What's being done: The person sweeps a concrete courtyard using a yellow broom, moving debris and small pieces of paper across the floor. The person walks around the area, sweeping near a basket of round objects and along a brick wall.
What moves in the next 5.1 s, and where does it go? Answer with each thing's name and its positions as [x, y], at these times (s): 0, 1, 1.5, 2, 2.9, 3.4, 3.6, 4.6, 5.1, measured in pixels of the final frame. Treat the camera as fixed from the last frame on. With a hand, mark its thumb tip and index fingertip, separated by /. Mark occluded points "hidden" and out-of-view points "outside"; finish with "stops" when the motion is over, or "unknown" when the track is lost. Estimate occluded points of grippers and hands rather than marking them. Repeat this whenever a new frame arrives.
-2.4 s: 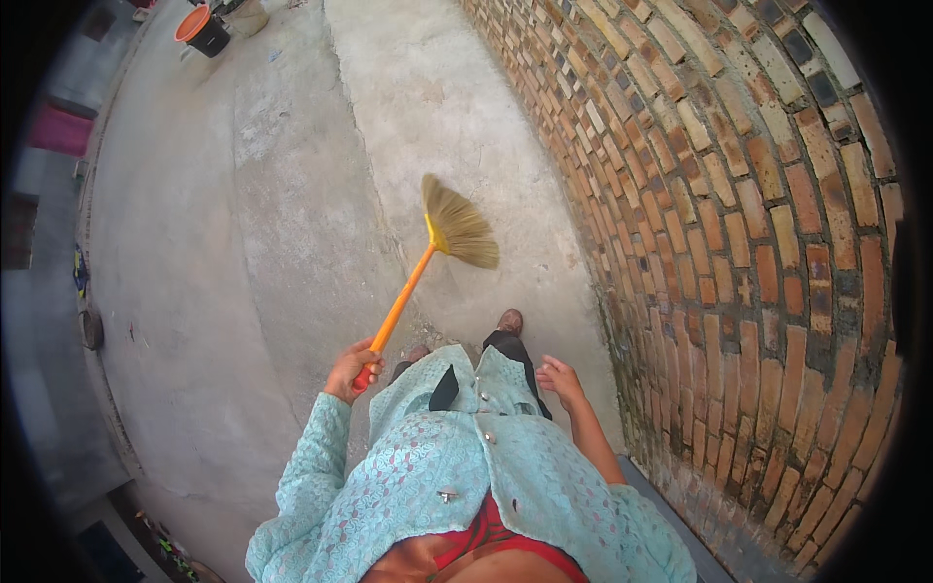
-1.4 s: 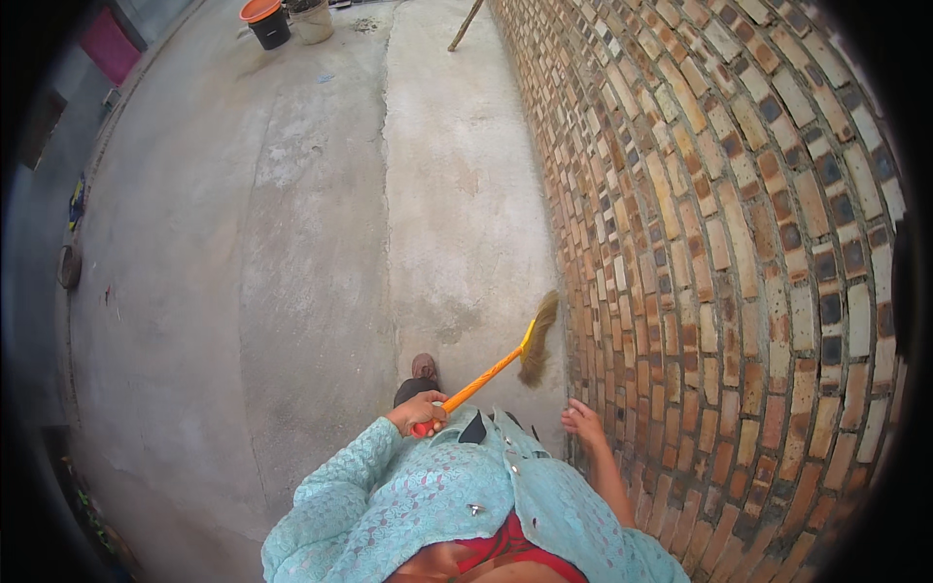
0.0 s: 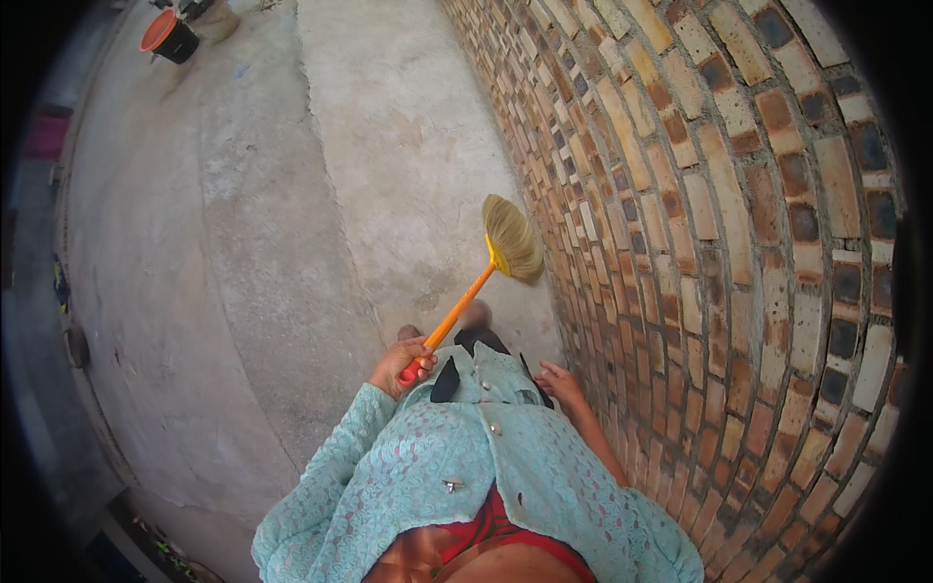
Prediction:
yellow-handled broom: [484, 277] [451, 229] [492, 228] [403, 146] [425, 111] [413, 121] [352, 137] [371, 96] [459, 64]
left hand: [426, 350]/[430, 339] [450, 335]/[449, 311] [353, 371]/[347, 363] [345, 346]/[344, 342] [331, 299]/[331, 298] [330, 325]/[330, 324] [339, 331]/[338, 330] [343, 325]/[343, 326] [344, 305]/[342, 307]
right hand: [544, 374]/[541, 364] [440, 277]/[437, 277] [493, 254]/[493, 257] [446, 200]/[452, 179] [496, 152]/[493, 141] [422, 149]/[422, 153] [394, 140]/[391, 146] [439, 109]/[430, 108] [471, 94]/[472, 93]

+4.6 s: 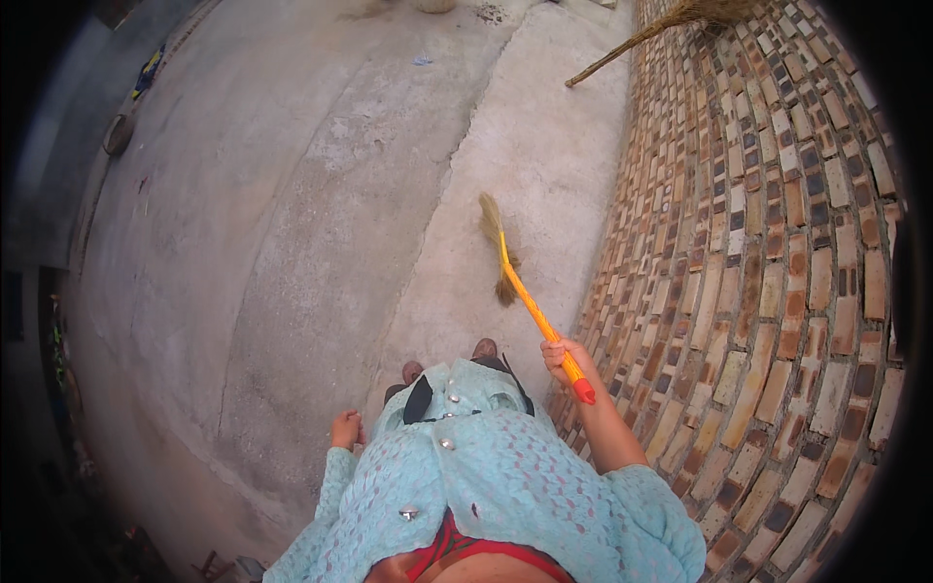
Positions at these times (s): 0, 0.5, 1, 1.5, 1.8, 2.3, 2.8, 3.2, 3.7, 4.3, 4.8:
yellow-handled broom: [513, 277] [597, 302] [550, 213] [578, 150] [572, 153] [463, 63] [485, 41] [421, 33] [405, 23] [439, 7] [382, 61]
left hand: [359, 415]/[357, 411] [370, 405]/[366, 399] [368, 390]/[364, 387] [386, 288]/[386, 288] [382, 261]/[380, 263] [401, 258]/[399, 262] [401, 222]/[401, 226] [403, 218]/[403, 223] [439, 213]/[438, 222] [449, 198]/[448, 205] [458, 216]/[457, 223]
right hand: [553, 344]/[548, 331] [584, 342]/[586, 336] [576, 284]/[573, 265] [605, 192]/[600, 189] [579, 163]/[576, 165] [509, 80]/[504, 81] [513, 51]/[512, 53] [461, 39]/[457, 42] [445, 34]/[439, 34] [475, 24]/[472, 22] [421, 51]/[416, 55]

